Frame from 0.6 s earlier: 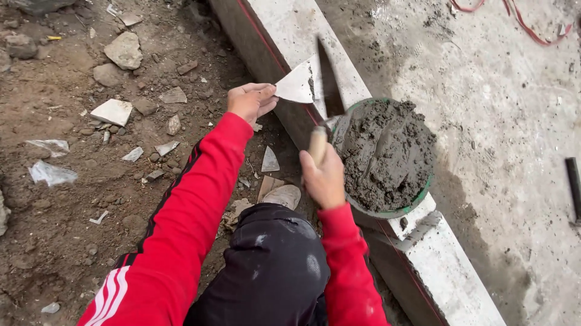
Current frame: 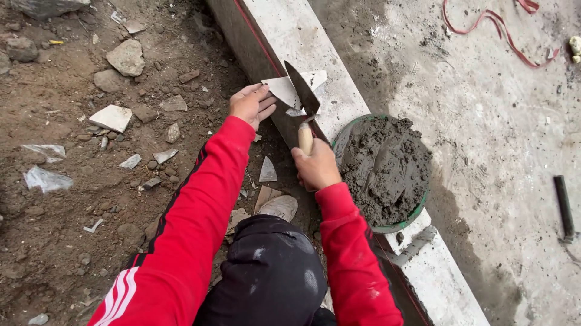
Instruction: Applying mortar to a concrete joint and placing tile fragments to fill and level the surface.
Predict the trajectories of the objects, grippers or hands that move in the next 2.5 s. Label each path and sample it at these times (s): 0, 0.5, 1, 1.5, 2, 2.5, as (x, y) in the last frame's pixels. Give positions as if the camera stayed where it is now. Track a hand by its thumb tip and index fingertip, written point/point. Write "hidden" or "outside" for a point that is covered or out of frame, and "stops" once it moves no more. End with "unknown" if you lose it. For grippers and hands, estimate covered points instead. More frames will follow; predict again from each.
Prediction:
steel trowel with wooden handle: (307, 107) (309, 109) (360, 149) (348, 247) (338, 258) (344, 174)
large white triangular tile fragment: (287, 90) (289, 87) (302, 166) (302, 166) (308, 171) (302, 88)
small pale tile shard: hidden (323, 99) (278, 135) stops
left hand: (271, 84)/(265, 83) (262, 103)/(269, 85) (274, 100)/(269, 94) (273, 139)/(263, 135) (287, 174)/(293, 170) (269, 105)/(271, 96)
right hand: (294, 147)/(301, 153) (304, 141)/(303, 145) (326, 203)/(330, 211) (321, 277)/(324, 286) (316, 292)/(323, 293) (317, 218)/(322, 219)

